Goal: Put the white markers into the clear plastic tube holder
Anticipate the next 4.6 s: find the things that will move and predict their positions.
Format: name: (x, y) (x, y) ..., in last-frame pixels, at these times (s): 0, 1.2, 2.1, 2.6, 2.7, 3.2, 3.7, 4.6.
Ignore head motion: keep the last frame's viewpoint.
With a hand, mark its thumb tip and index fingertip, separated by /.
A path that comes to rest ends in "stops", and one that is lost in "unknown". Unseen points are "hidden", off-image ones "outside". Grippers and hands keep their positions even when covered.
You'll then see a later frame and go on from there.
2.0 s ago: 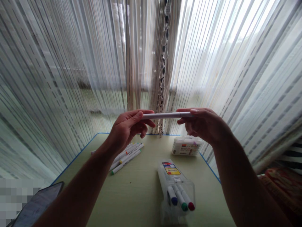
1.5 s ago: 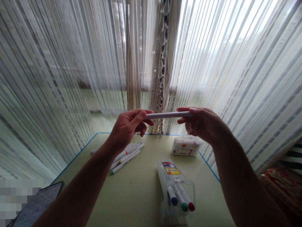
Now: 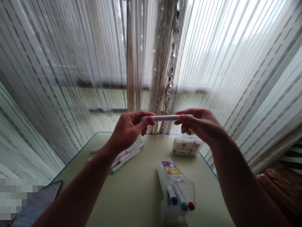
left hand: (156, 119)/(157, 116) (145, 111)/(153, 112) (147, 111)/(153, 113) (154, 119)/(154, 115) (154, 120)/(154, 115) (155, 122)/(156, 118) (153, 117)/(155, 116) (146, 112)/(154, 113)
right hand: (179, 116)/(176, 114) (190, 114)/(177, 112) (189, 114)/(176, 111) (181, 117)/(175, 114) (180, 118)/(175, 115) (178, 119)/(174, 118) (182, 116)/(175, 115) (190, 112)/(177, 111)

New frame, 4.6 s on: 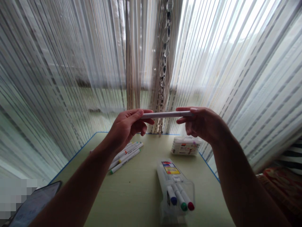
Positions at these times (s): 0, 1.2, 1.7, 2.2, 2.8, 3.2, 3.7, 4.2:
left hand: (146, 111)/(153, 113) (156, 119)/(156, 117) (154, 117)/(155, 116) (151, 115)/(155, 115) (147, 113)/(154, 113) (147, 112)/(154, 113) (147, 112)/(154, 113) (152, 114)/(155, 115)
right hand: (189, 112)/(177, 110) (178, 117)/(175, 117) (178, 117)/(174, 117) (182, 115)/(175, 113) (190, 114)/(178, 111) (192, 113)/(178, 111) (191, 113)/(177, 111) (186, 112)/(177, 111)

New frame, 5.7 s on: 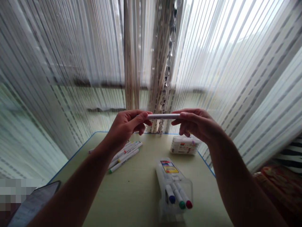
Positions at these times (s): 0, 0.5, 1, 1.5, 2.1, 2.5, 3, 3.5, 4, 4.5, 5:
left hand: (150, 115)/(153, 115) (145, 112)/(152, 113) (145, 111)/(152, 113) (149, 113)/(153, 114) (153, 119)/(153, 117) (153, 122)/(153, 117) (153, 119)/(154, 116) (151, 118)/(153, 116) (146, 114)/(152, 114) stops
right hand: (180, 115)/(172, 114) (185, 113)/(173, 112) (185, 113)/(173, 111) (182, 112)/(173, 111) (175, 117)/(172, 116) (175, 116)/(173, 117) (177, 116)/(172, 115) (180, 115)/(172, 114) (184, 115)/(174, 113) (188, 114)/(175, 111) (186, 114)/(174, 111)

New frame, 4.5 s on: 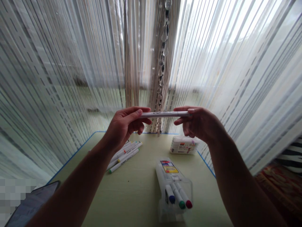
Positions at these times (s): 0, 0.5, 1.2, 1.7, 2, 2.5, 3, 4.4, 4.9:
white marker with teal ends: (165, 114) (164, 114) (162, 116) (161, 118) (161, 118) (161, 117) (162, 117) (161, 161) (163, 162)
left hand: (144, 112)/(151, 111) (146, 111)/(151, 112) (151, 116)/(152, 114) (152, 119)/(152, 117) (152, 118)/(153, 118) (151, 117)/(153, 117) (148, 115)/(151, 115) (140, 160)/(147, 157) (143, 162)/(149, 161)
right hand: (187, 114)/(175, 111) (186, 114)/(174, 111) (177, 115)/(171, 116) (173, 117)/(170, 119) (173, 117)/(171, 120) (175, 116)/(171, 119) (177, 116)/(172, 119) (184, 157)/(175, 155) (186, 155)/(177, 156)

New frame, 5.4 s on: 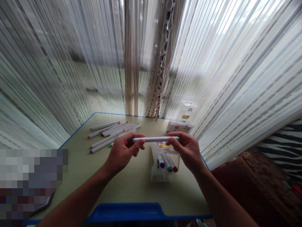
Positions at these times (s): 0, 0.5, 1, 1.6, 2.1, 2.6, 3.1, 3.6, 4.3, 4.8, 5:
white marker with teal ends: (156, 139) (157, 141) (157, 138) (155, 140) (158, 143) (159, 138) (162, 139) (158, 139) stops
left hand: (145, 141)/(146, 138) (148, 146)/(147, 142) (145, 140)/(146, 137) (145, 146)/(146, 140) (155, 156)/(154, 143) (148, 140)/(147, 137) (149, 140)/(149, 137) (148, 147)/(146, 140) (148, 140)/(146, 136) stops

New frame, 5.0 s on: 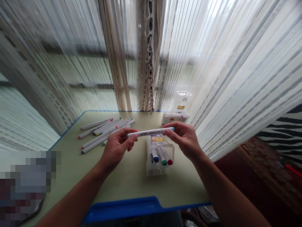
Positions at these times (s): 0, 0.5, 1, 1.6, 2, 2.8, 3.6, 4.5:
white marker with teal ends: (151, 132) (151, 132) (151, 131) (154, 135) (203, 154) (171, 162) (160, 156) (160, 154)
left hand: (138, 137)/(138, 133) (134, 134)/(139, 132) (131, 131)/(137, 131) (132, 132)/(138, 136) (130, 132)/(138, 136) (132, 133)/(138, 137) (132, 134)/(139, 137) (140, 139)/(142, 142)
right hand: (164, 132)/(164, 130) (164, 131)/(161, 128) (164, 136)/(162, 127) (163, 141)/(161, 136) (221, 168)/(230, 158) (177, 176)/(174, 171) (160, 167)/(158, 156) (173, 115)/(168, 119)

